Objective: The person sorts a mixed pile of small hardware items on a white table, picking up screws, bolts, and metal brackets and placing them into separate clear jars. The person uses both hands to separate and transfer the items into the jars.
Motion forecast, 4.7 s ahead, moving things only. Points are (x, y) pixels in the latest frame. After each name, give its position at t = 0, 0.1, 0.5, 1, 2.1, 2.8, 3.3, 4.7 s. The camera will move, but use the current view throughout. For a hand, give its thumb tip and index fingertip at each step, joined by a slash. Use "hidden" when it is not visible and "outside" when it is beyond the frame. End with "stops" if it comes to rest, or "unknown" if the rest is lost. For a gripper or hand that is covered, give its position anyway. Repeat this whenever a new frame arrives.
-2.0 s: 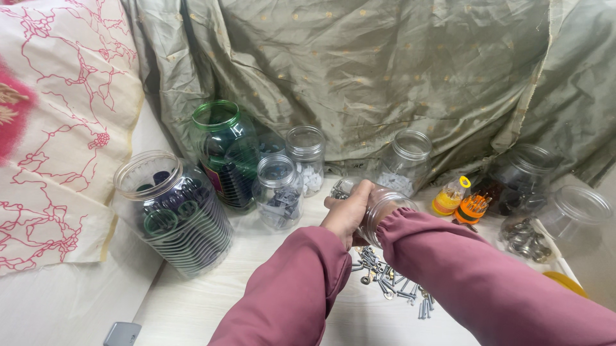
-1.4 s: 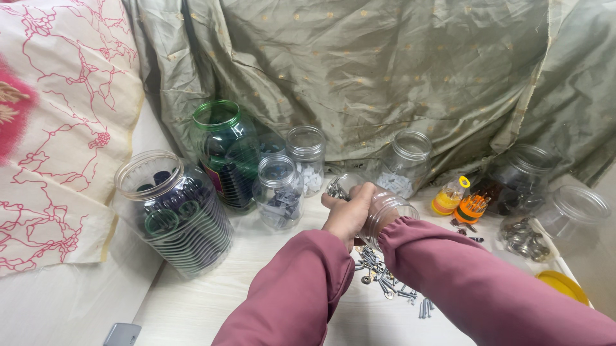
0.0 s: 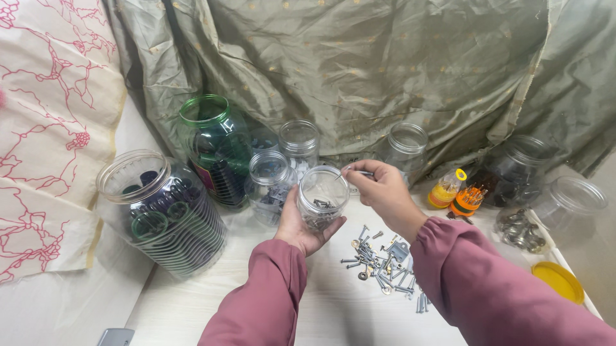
left hand: (293, 187)/(322, 190) (292, 186)/(323, 200) (297, 191)/(322, 214) (309, 242)/(314, 237) (351, 278)/(351, 275) (344, 260)/(342, 272) (345, 258)/(342, 269) (378, 289)/(361, 244)
right hand: (349, 175)/(344, 174) (363, 168)/(362, 170) (380, 173)/(380, 173) (379, 176)/(378, 177) (367, 265)/(367, 253) (367, 204)/(368, 195) (355, 182)/(356, 169) (389, 289)/(406, 254)

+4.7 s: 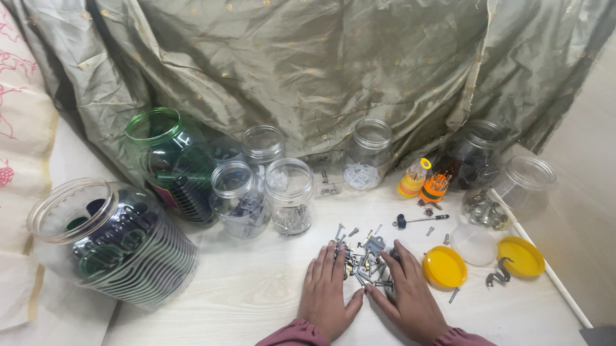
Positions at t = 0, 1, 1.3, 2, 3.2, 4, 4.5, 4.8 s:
small silver screw: hidden hidden hidden hidden hidden hidden (337, 259) (340, 241)
left hand: (360, 291)/(339, 246) (356, 279)/(351, 241) (347, 287)/(334, 240) (338, 282)/(328, 253) (333, 281)/(330, 278) (323, 264)/(317, 266) (338, 258)/(331, 262) (325, 243)/(322, 247)
right hand: (370, 289)/(384, 251) (361, 272)/(363, 237) (363, 280)/(372, 240) (369, 297)/(370, 287) (361, 255)/(356, 248) (341, 306)/(340, 274) (347, 272)/(340, 257) (348, 244)/(345, 238)

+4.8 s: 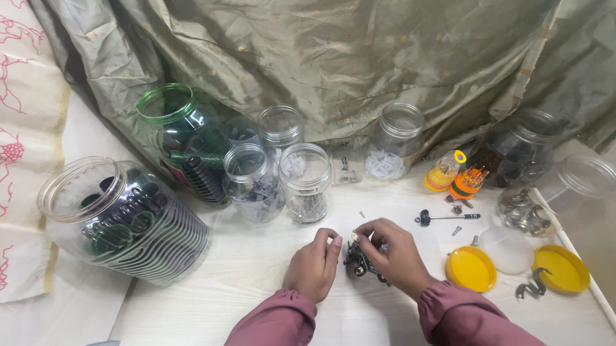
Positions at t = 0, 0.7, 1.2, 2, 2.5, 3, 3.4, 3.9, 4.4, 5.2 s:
pile of mixed screws and bolts: (362, 259) (362, 259) (362, 259) (362, 259) (362, 259) (362, 259) (362, 259) (382, 257) (375, 253) (375, 253)
small silver screw: (354, 235) (357, 166) hidden hidden hidden hidden hidden hidden hidden hidden
left hand: (337, 239)/(334, 240) (337, 247)/(335, 248) (338, 247)/(335, 249) (346, 264)/(341, 262) (344, 269)/(336, 269) (351, 283)/(340, 261) (349, 280)/(339, 236) (347, 279)/(337, 246) (342, 275)/(336, 251) (341, 274)/(335, 251)
right hand: (363, 240)/(360, 233) (358, 168)/(357, 164) (351, 168)/(353, 160) (390, 299)/(388, 288) (413, 277)/(415, 272) (401, 278)/(409, 257) (399, 276)/(408, 252) (399, 277)/(402, 258) (405, 275)/(398, 260) (400, 269)/(402, 263)

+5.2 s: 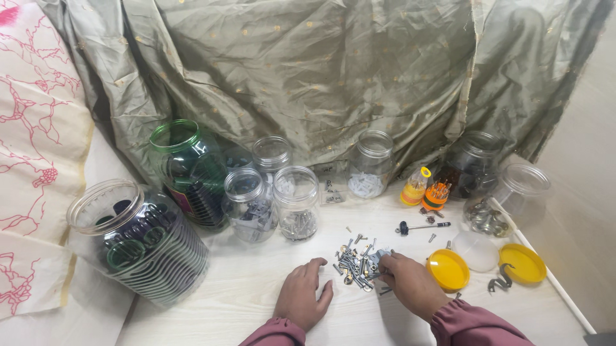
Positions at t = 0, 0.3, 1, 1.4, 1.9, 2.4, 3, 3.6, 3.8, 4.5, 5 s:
slim silver screw: hidden hidden hidden (364, 266) (355, 207) (339, 186) (333, 181) hidden hidden hidden hidden
left hand: (329, 283)/(323, 264) (329, 283)/(323, 264) (332, 280)/(324, 275) (331, 278)/(319, 285) (327, 274)/(321, 280) (326, 272)/(320, 280) (325, 272)/(318, 279) (329, 274)/(321, 280) (334, 275)/(324, 264) (335, 272)/(331, 277) (345, 201)/(352, 207)
right hand: (381, 277)/(383, 272) (382, 278)/(381, 273) (361, 273)/(364, 268) (359, 267)/(363, 267) (357, 212)/(359, 214) (341, 191)/(345, 192) (336, 184)/(340, 187) (357, 250)/(359, 251) (355, 273)/(356, 268) (351, 287)/(350, 261) (351, 282)/(354, 257)

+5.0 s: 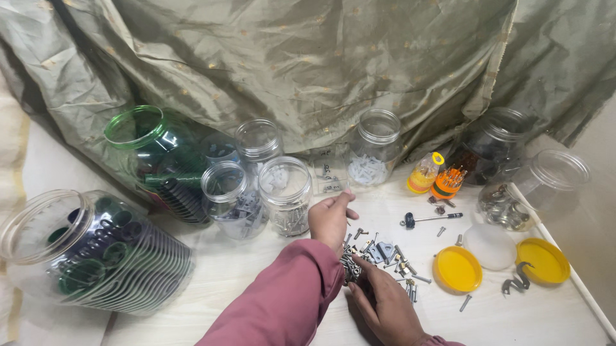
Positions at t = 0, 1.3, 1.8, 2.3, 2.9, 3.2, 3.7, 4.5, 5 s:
thin metal nail: hidden hidden hidden hidden (393, 295) (368, 297) (371, 283) (363, 191) (344, 167)
left hand: (347, 191)/(355, 197) (351, 252)/(342, 239) (344, 303)/(340, 275) (346, 314)/(343, 285) (338, 297)/(336, 282) (354, 294)/(352, 290) (364, 285)/(365, 286) (367, 206)/(348, 191) (351, 203)/(337, 193)
right hand: (354, 288)/(357, 257) (359, 289)/(359, 278) (402, 276)/(404, 265) (434, 290)/(437, 277) (419, 293)/(422, 284) (380, 306)/(381, 295) (379, 292)/(378, 282) (368, 191)/(366, 186) (353, 175)/(351, 168)

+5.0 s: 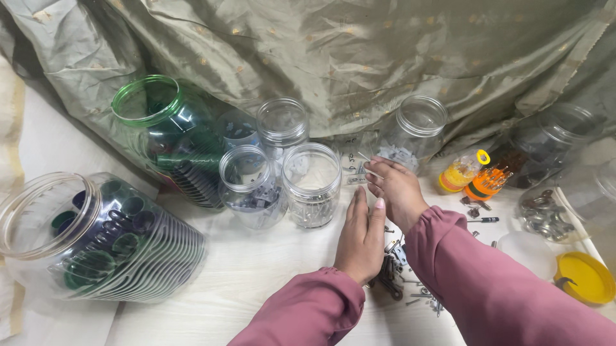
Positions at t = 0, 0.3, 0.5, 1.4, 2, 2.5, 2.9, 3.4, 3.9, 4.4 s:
thin silver screw: hidden hidden hidden (415, 302) (415, 302) (410, 300) (385, 299) (376, 307) (357, 288) (340, 271)
left hand: (379, 204)/(360, 189) (358, 226)/(352, 215) (351, 240)/(349, 230) (357, 293)/(356, 275) (357, 299)/(360, 284) (364, 302)/(363, 293) (369, 314)/(368, 288) (377, 320)/(377, 301) (344, 290)/(345, 281) (335, 282)/(336, 273)
right hand: (376, 167)/(374, 159) (391, 175)/(383, 168) (424, 193)/(413, 188) (428, 296)/(431, 286) (429, 309)/(435, 302) (422, 309)/(422, 296) (397, 308)/(398, 294) (389, 312)/(385, 299) (356, 339)/(357, 316) (344, 338)/(348, 283)

